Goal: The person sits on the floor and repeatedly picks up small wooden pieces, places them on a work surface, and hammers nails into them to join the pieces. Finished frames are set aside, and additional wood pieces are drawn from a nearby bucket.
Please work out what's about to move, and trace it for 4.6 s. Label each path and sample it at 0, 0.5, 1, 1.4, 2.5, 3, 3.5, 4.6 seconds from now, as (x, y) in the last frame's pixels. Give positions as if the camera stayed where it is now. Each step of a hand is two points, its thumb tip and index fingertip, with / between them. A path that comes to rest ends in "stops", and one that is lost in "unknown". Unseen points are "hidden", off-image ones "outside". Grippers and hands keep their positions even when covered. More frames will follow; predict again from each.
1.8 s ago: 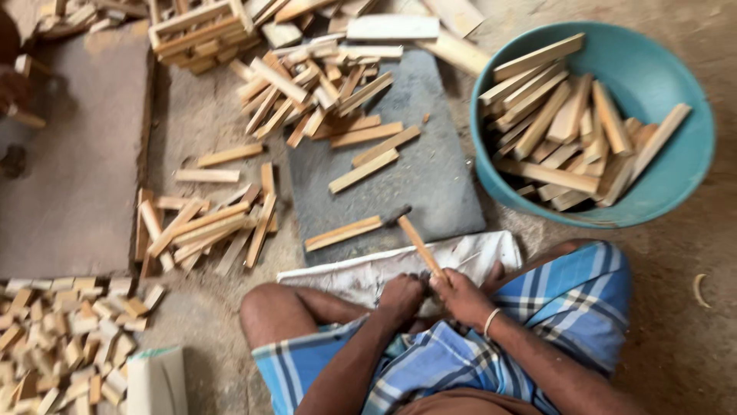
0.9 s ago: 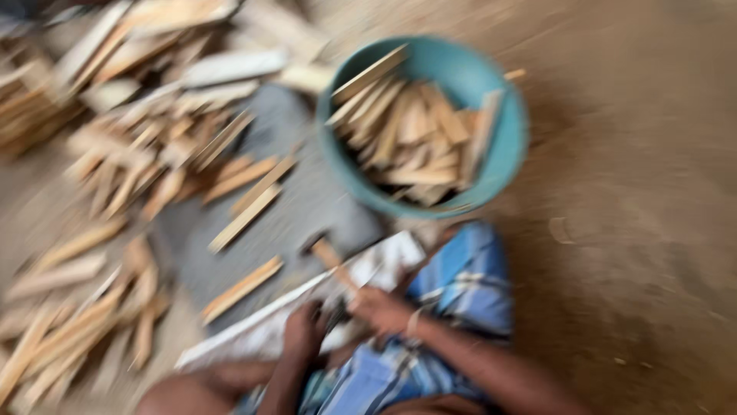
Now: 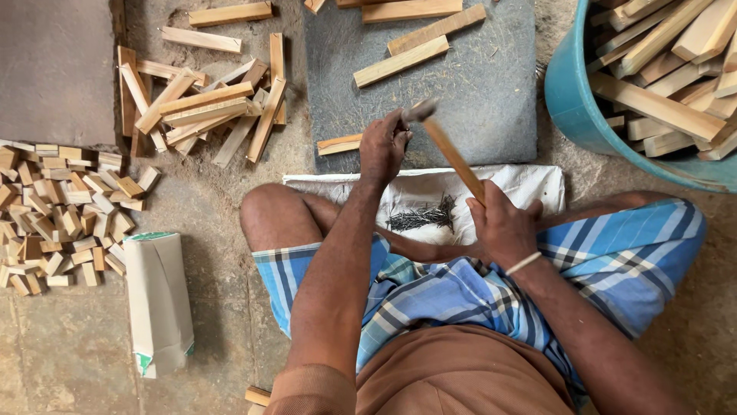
wooden-handled hammer: (453, 157) (489, 165) (508, 168) (509, 159) (457, 158) (468, 166) (468, 169) (450, 157)
orange-toned wooden strip: (357, 142) (360, 140) (205, 97) stops
pale yellow wooden strip: (401, 61) (401, 61) (401, 61) (418, 70) (360, 135) (360, 135) (351, 140) (354, 141)
left hand: (408, 134)/(402, 112) (405, 142)/(389, 100) (295, 99)/(279, 68) (399, 99)/(397, 82) (432, 210)/(439, 202) (417, 170)/(419, 159) (381, 133)/(392, 113) (406, 140)/(387, 103)
right hand: (467, 200)/(482, 190) (476, 206)/(486, 194) (532, 212)/(535, 180) (535, 199)/(538, 166) (459, 200)/(461, 203) (468, 206)/(472, 214) (472, 212)/(468, 215) (478, 199)/(493, 196)

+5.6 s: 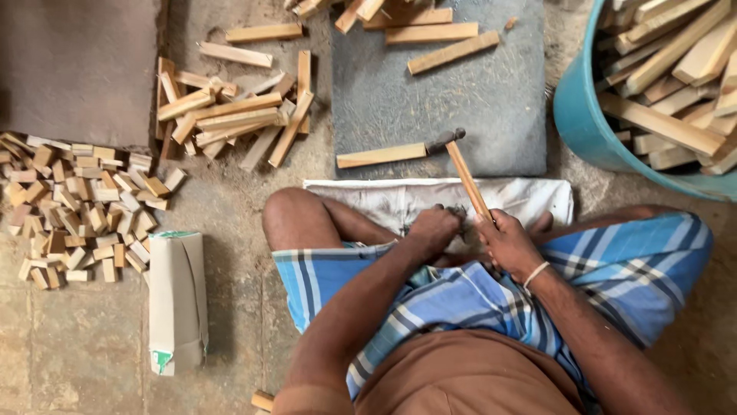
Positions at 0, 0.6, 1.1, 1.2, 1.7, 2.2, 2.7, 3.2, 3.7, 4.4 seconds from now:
wooden-handled hammer: (468, 181) (475, 186) (476, 184) (476, 182) (462, 177) (491, 190) (522, 176) (523, 158) (528, 139) (519, 144)
pale yellow wooden strip: (381, 154) (381, 154) (375, 155) (374, 157) (373, 160) (377, 159) (245, 120) (211, 103) stops
brown wooden strip: (453, 52) (453, 52) (453, 52) (453, 52) (453, 52) (453, 52) (453, 52) (459, 57) (421, 113) (416, 125)
light orange wooden strip: (432, 32) (432, 32) (432, 32) (432, 32) (432, 32) (432, 32) (432, 32) (440, 38) (404, 105) (397, 107)
left hand: (453, 229)/(459, 220) (448, 222)/(448, 215) (403, 154)/(404, 137) (405, 146)/(406, 127) (421, 155)/(417, 139) (416, 167)/(402, 127) (316, 120)/(325, 100) (449, 78)/(432, 25) (402, 137)/(403, 102) (410, 165)/(409, 125)
right hand: (477, 220)/(481, 233) (468, 224)/(473, 232) (476, 223)/(470, 220) (480, 221)/(477, 227) (479, 219)/(491, 205) (494, 227)/(500, 224) (540, 227)/(538, 199) (556, 186)/(555, 187) (542, 158)/(541, 145) (539, 178)/(538, 170)

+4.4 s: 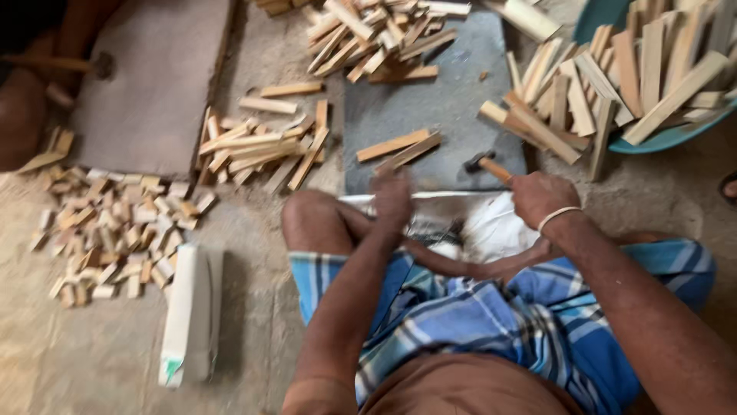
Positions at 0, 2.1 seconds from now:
wooden-handled hammer: (499, 172) (492, 144)
right hand: (519, 199)/(518, 193) (504, 144)/(506, 132)

